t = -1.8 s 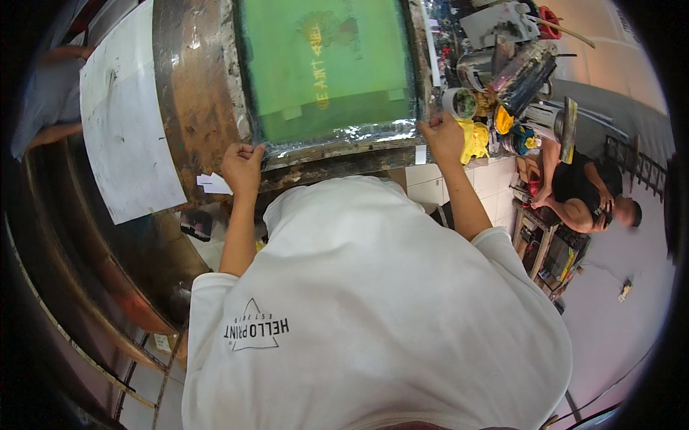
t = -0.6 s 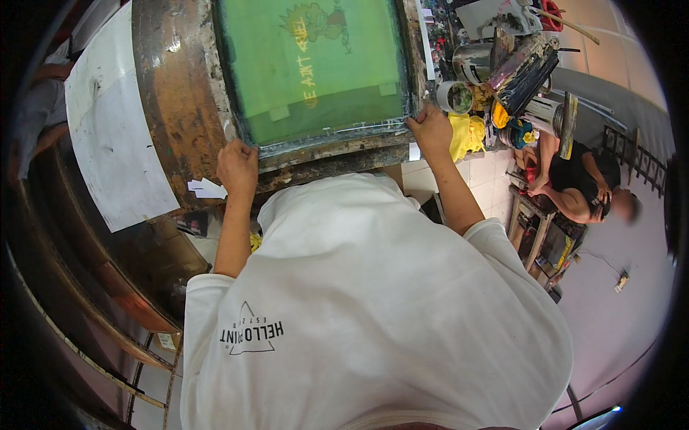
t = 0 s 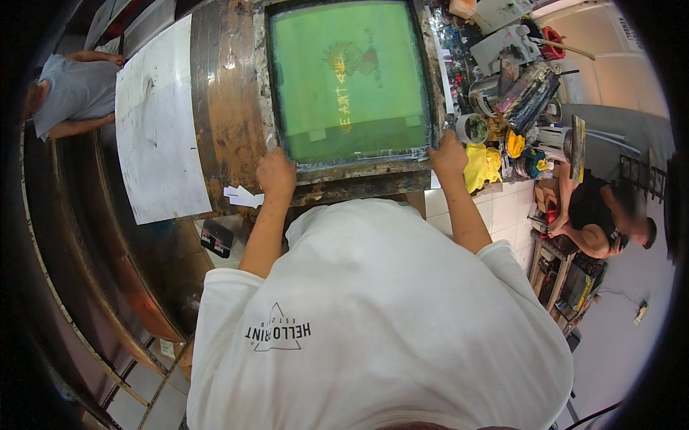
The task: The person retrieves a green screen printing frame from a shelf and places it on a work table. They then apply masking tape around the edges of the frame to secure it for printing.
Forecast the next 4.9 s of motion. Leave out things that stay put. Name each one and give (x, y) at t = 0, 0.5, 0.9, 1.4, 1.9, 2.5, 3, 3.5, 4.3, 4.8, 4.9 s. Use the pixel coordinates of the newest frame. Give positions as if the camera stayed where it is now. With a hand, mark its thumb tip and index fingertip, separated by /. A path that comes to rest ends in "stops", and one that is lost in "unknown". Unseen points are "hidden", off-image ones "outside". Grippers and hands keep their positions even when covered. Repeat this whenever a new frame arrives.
strip of clear tape: (363, 162) (358, 154) stops
left hand: (288, 164)/(280, 160) (286, 162)/(269, 154) (285, 160)/(262, 153) (343, 185)/(335, 156) (316, 184)/(303, 163) (332, 183)/(333, 162) (330, 183)/(306, 161) (312, 184)/(298, 162) (303, 184)/(307, 164) (307, 184)/(305, 161) (309, 185)/(304, 159)
right hand: (431, 149)/(446, 139) (429, 145)/(448, 130) (435, 146)/(453, 127) (365, 180)/(357, 157) (413, 173)/(410, 148) (384, 174)/(375, 156) (411, 176)/(411, 152) (420, 171)/(414, 152) (421, 171)/(411, 155) (442, 156)/(447, 138) (466, 146)/(468, 134)

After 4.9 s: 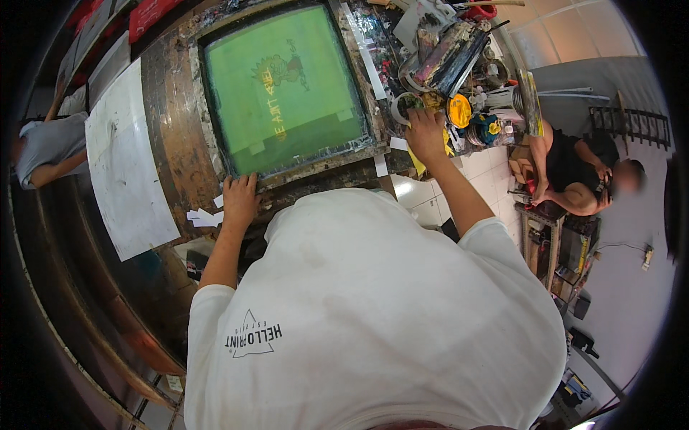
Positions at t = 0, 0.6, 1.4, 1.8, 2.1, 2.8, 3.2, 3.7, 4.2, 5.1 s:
roll of clear tape: (406, 107) (350, 129) (294, 126) (289, 139) (287, 154) (289, 165) (288, 175) (395, 138) (392, 139) (311, 408)
strip of clear tape: hidden hidden hidden hidden hidden (277, 179) (266, 177) (300, 173) (287, 174) (322, 391)
left hand: (262, 197)/(253, 173) (345, 155)/(337, 119) (279, 159)/(278, 124) (280, 161)/(257, 128) (280, 164)/(262, 138) (271, 179)/(269, 171) (258, 172)/(252, 175) (221, 189)/(224, 193) (200, 192)/(201, 196) (94, 389)/(93, 383)
right hand: (407, 128)/(407, 115) (362, 153)/(361, 140) (304, 151)/(304, 142) (294, 155)/(295, 144) (296, 165)/(296, 150) (294, 181)/(302, 164) (304, 184)/(307, 167) (398, 142)/(402, 129) (377, 148)/(395, 131) (284, 408)/(325, 428)

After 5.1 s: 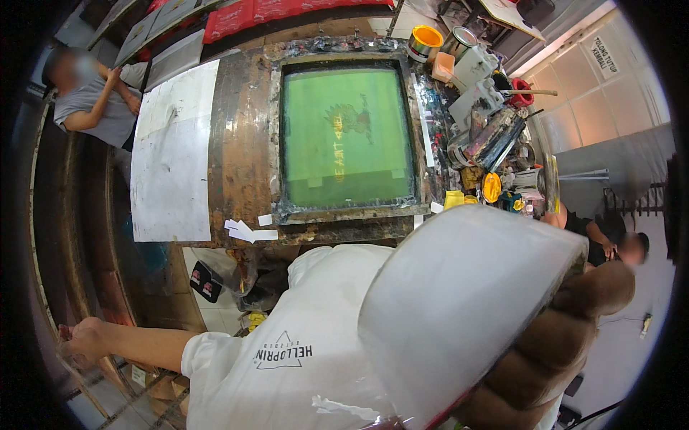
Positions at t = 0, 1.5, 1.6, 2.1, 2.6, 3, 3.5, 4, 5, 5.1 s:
roll of clear tape: (474, 306) (457, 179) stops
strip of clear tape: (344, 408) hidden hidden (316, 69) (341, 70) stops
left hand: (62, 338)/(63, 332) (63, 199)/(66, 193) (63, 195)/(67, 189) (223, 89)/(222, 91) (283, 79)/(274, 75) (282, 78)/(272, 76) (283, 78)/(274, 81) (283, 79)/(277, 79) (279, 82)/(269, 88) (280, 82)/(270, 86)
right hand: (410, 353)/(457, 353) (276, 333)/(260, 321) (277, 296)/(251, 281) (403, 73)/(411, 75) (402, 72)/(414, 74) stops

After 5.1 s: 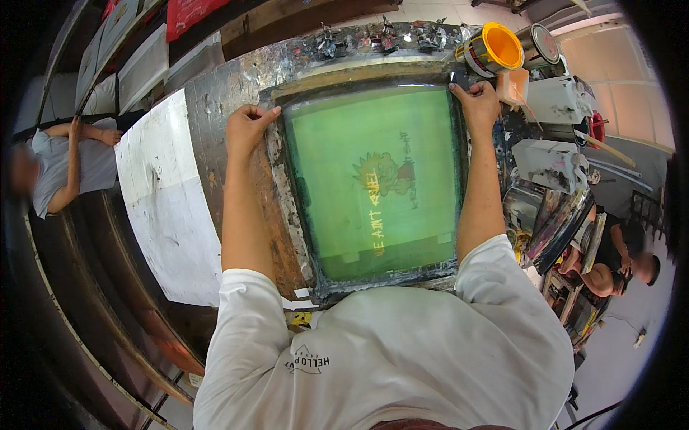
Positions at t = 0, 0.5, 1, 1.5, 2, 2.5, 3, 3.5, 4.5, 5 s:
left hand: (277, 112)/(264, 118) (283, 108)/(274, 110) (282, 110)/(273, 112) (281, 112)/(276, 111) (285, 111)/(277, 108) (301, 113)/(291, 108) (331, 111)/(308, 97) (323, 97)/(296, 96) (330, 153)/(293, 120) (369, 278)/(361, 252)
right hand: (452, 88)/(471, 93) (447, 88)/(462, 91) (444, 88)/(457, 91) (443, 87)/(456, 90) (445, 87)/(465, 86) (419, 99)/(438, 82) (402, 101)/(412, 83) (411, 95)/(435, 77) (392, 137)/(415, 101) (369, 241)/(373, 218)

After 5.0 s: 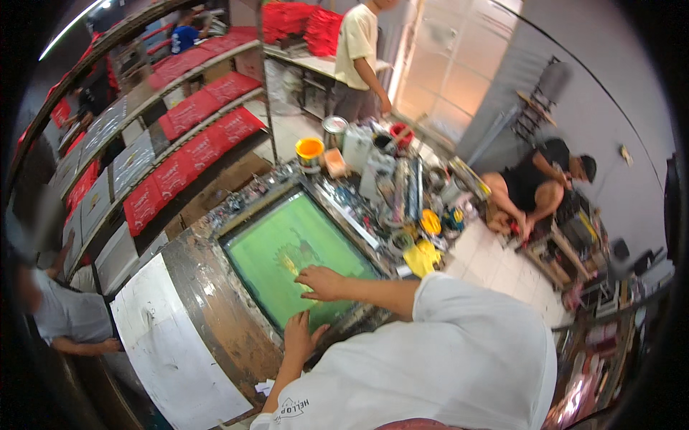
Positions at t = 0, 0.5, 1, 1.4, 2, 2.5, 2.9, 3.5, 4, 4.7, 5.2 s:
roll of clear tape: (401, 242) (401, 242) (401, 242) (400, 241) (364, 289) (348, 299) (344, 315) (340, 330) (351, 335) (360, 326) (352, 317)
left hand: (326, 327)/(308, 312) (330, 337)/(317, 323) (338, 334)/(328, 329) (337, 335)/(325, 331) (363, 304)/(348, 288) (343, 315)/(338, 305) (350, 326)/(333, 304) (352, 328)/(335, 305) (358, 333)/(344, 308) (363, 331)/(342, 305) (361, 325)/(330, 303)
right hand: (304, 297)/(298, 281) (335, 316)/(332, 303) (410, 257)/(406, 242) (402, 251)/(401, 249) (368, 302)/(365, 298) (347, 310)/(347, 303) (341, 310)/(339, 308) (456, 86)/(458, 75) (451, 82)/(456, 66) (367, 317)/(351, 300) (360, 312)/(351, 303)

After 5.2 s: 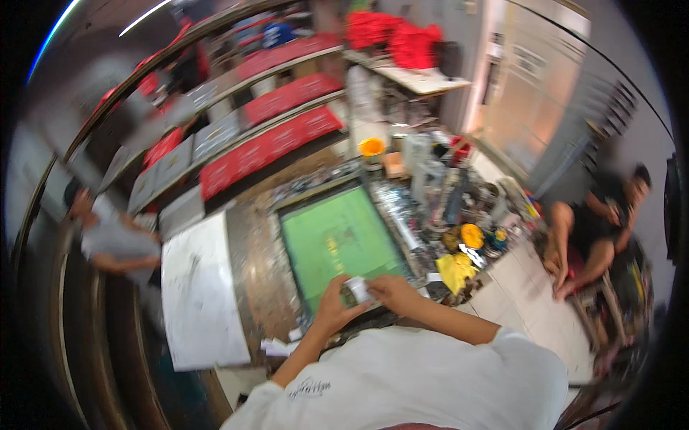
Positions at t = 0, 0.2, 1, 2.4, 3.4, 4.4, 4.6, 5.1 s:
roll of clear tape: (356, 290) (354, 289) (342, 292) (349, 291) (345, 294) (351, 298) (355, 301) (362, 304)
left hand: (366, 305)/(346, 276) (367, 300)/(341, 273) (357, 301)/(332, 278) (360, 298)/(338, 277) (357, 298)/(335, 285) (366, 304)/(343, 292) (367, 308)/(345, 294) (371, 314)/(354, 293)
right hand: (370, 293)/(365, 283) (371, 290)/(365, 279) (358, 293)/(355, 282) (362, 286)/(360, 283) (357, 289)/(352, 287) (366, 296)/(365, 290) (366, 296)/(368, 292) (375, 302)/(375, 297)

